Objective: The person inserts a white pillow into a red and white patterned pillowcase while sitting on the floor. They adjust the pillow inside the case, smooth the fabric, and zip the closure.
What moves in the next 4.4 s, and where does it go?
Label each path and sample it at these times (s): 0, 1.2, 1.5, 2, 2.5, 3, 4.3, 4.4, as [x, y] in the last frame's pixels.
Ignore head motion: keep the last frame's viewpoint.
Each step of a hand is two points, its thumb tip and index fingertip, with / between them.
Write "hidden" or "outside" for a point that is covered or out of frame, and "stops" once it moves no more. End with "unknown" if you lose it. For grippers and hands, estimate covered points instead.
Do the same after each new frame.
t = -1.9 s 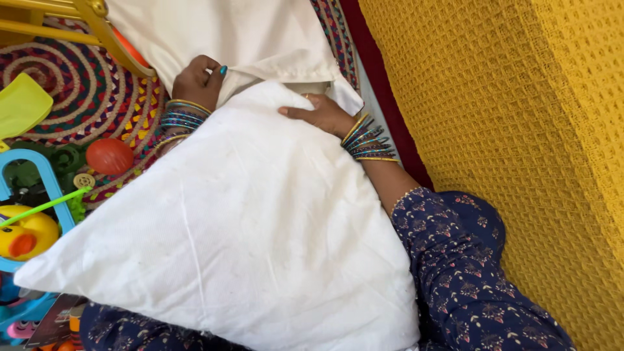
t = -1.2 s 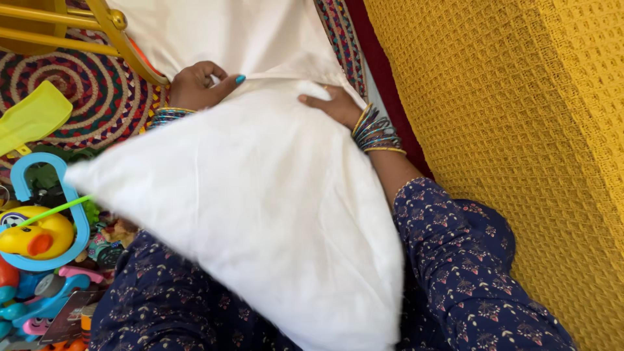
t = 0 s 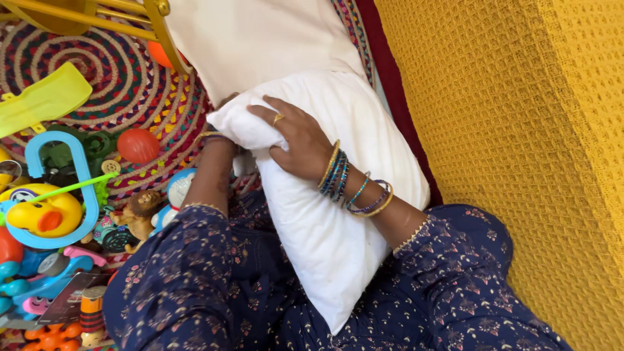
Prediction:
white pillow: [327, 175] [341, 161] [345, 160] [334, 163] [341, 168] [346, 169] [343, 191] [337, 192]
red and white patterned pillowcase: [258, 34] [256, 19] [264, 30] [261, 29] [269, 30] [274, 32] [283, 55] [287, 52]
left hand: [253, 117]/[242, 112] [257, 99]/[249, 102] [277, 110]/[261, 112] [263, 105]/[240, 100] [313, 107]/[293, 96] [305, 81]/[280, 81] [390, 103]/[385, 101] [393, 114]/[387, 111]
right hand: [274, 147]/[249, 103] [284, 127]/[278, 118] [269, 119]/[270, 88] [323, 127]/[330, 97] [398, 93]/[405, 111] [413, 89]/[395, 101] [355, 139]/[357, 114] [355, 133]/[355, 114]

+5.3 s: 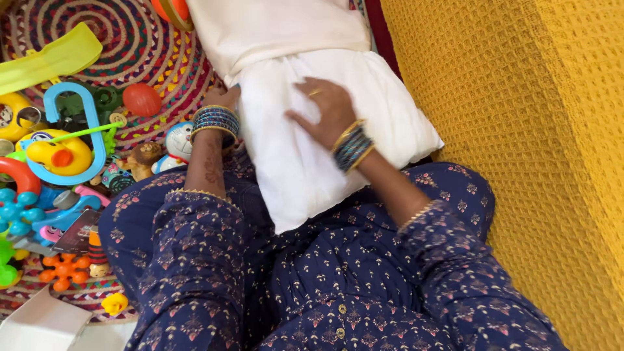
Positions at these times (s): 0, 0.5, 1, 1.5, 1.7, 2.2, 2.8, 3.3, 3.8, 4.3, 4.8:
white pillow: [327, 132] [335, 115] [348, 109] [353, 115] [353, 125] [357, 134] [348, 140] [345, 140] [347, 140] [353, 145] [353, 139]
red and white patterned pillowcase: [278, 24] [286, 17] [278, 13] [277, 36] [277, 42] [280, 42] [285, 45] [289, 49] [278, 49] [287, 53] [285, 50]
left hand: [237, 90]/[228, 96] [255, 82]/[259, 86] [263, 79]/[257, 89] [267, 124]/[261, 129] [255, 125]/[251, 129] [296, 116]/[288, 97] [327, 144]/[315, 112] [326, 144]/[312, 115] [309, 128]/[294, 102] [319, 91]/[320, 70] [331, 64]/[333, 58]
right hand: [287, 114]/[295, 87] [269, 111]/[259, 79] [278, 99]/[275, 73] [273, 103]/[271, 79] [274, 124]/[267, 105] [286, 145]/[283, 136] [327, 134]/[340, 98] [391, 84]/[411, 74] [411, 73]/[402, 93] [410, 77]/[399, 92] [399, 83]/[399, 59]

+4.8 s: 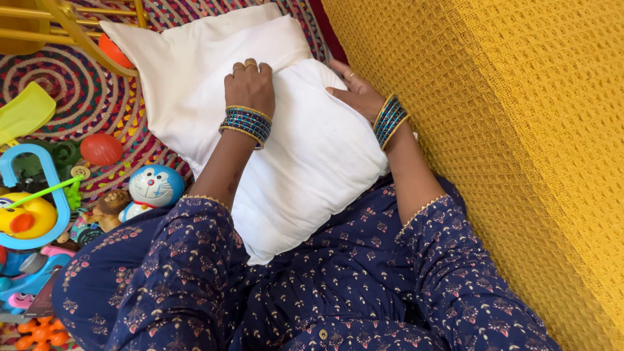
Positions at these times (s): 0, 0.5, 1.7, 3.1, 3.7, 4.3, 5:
white pillow: [297, 151] [297, 158] [293, 177] [297, 159] [294, 150] [281, 145] [289, 144]
red and white patterned pillowcase: [210, 73] [205, 77] [212, 85] [221, 93] [209, 101] [218, 75] [205, 85]
left hand: [261, 81]/[261, 75] [280, 73]/[270, 72] [315, 83]/[311, 82] [205, 167]/[197, 171] [200, 158]/[197, 162] [200, 144]/[197, 148] [209, 152]/[204, 155]
right hand: [329, 91]/[329, 67] [310, 116]/[315, 73] [297, 139]/[297, 108] [243, 207]/[246, 155] [219, 189]/[215, 147] [225, 128]/[225, 103] [221, 149]/[210, 117]

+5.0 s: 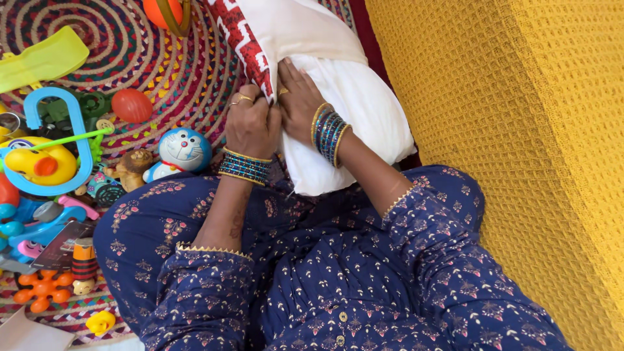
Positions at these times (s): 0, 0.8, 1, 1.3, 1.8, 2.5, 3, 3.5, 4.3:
white pillow: [346, 112] [344, 103] [347, 109] [344, 116] [344, 118] [326, 129] [331, 120] [332, 104] [276, 64]
red and white patterned pillowcase: [288, 34] [280, 31] [284, 33] [280, 31] [290, 28] [273, 35] [282, 41] [273, 32] [399, 78]
left hand: [276, 104]/[269, 107] [276, 102]/[271, 103] [277, 101]/[270, 107] [262, 98]/[257, 107] [251, 97]/[249, 110] [274, 105]/[243, 78] [340, 190]/[331, 125] [358, 188]/[346, 117] [198, 40]/[195, 11]
right hand: [279, 106]/[273, 71] [281, 91]/[283, 76] [283, 96]/[289, 83] [274, 104]/[283, 94] [267, 111]/[276, 83] [389, 91]/[405, 75] [382, 98]/[407, 99] [448, 61]/[416, 66] [422, 60]/[409, 36]

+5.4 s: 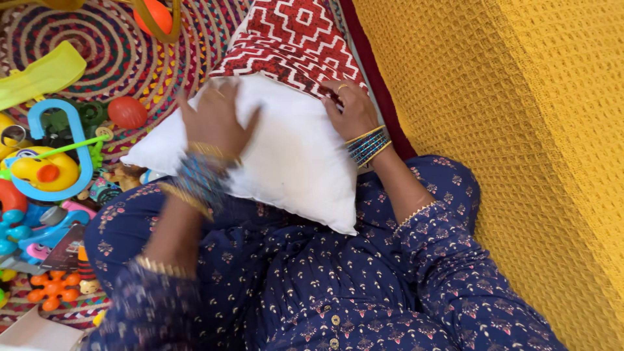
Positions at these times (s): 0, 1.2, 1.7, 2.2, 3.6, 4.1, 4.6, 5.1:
white pillow: [273, 141] [262, 159] [262, 156] [280, 149] [274, 152] [278, 129] [270, 106] [260, 111]
red and white patterned pillowcase: [293, 49] [279, 58] [286, 62] [288, 64] [305, 81] [306, 57] [296, 29] [307, 37]
left hand: [260, 109]/[237, 86] [227, 96]/[202, 94] [205, 96]/[190, 92] [292, 109]/[289, 98] [340, 214]/[358, 177] [321, 159]/[327, 118] [321, 160]/[321, 99] [334, 134]/[336, 86]
right hand: [324, 100]/[324, 89] [216, 88]/[217, 84] [268, 123]/[263, 105] [364, 144]/[376, 129] [377, 168]/[376, 151] [370, 125]/[374, 109] [358, 79]/[354, 72] [351, 99]/[347, 91]

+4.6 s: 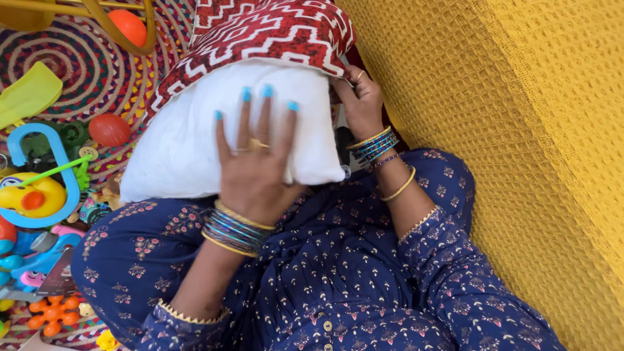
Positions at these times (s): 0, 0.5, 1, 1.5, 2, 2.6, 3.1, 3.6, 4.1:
white pillow: [239, 117] [234, 122] [220, 125] [251, 149] [246, 155] [229, 154] [229, 149] [270, 68] [284, 143]
red and white patterned pillowcase: [263, 34] [269, 43] [278, 54] [270, 61] [275, 69] [252, 72] [255, 78] [234, 82] [212, 86]
left hand: [299, 166]/[289, 105] [313, 137]/[309, 88] [320, 134]/[309, 92] [228, 137]/[205, 113] [263, 150]/[240, 125] [163, 134]/[135, 133] [169, 122]/[157, 125] [153, 96]/[147, 87] [226, 132]/[206, 112]
right hand: [335, 77]/[330, 71] [325, 100]/[321, 92] [322, 127]/[328, 119] [292, 122]/[294, 102] [210, 98]/[210, 92] [214, 147]/[207, 104] [221, 197]/[212, 124] [297, 39]/[304, 28] [354, 162]/[341, 147]

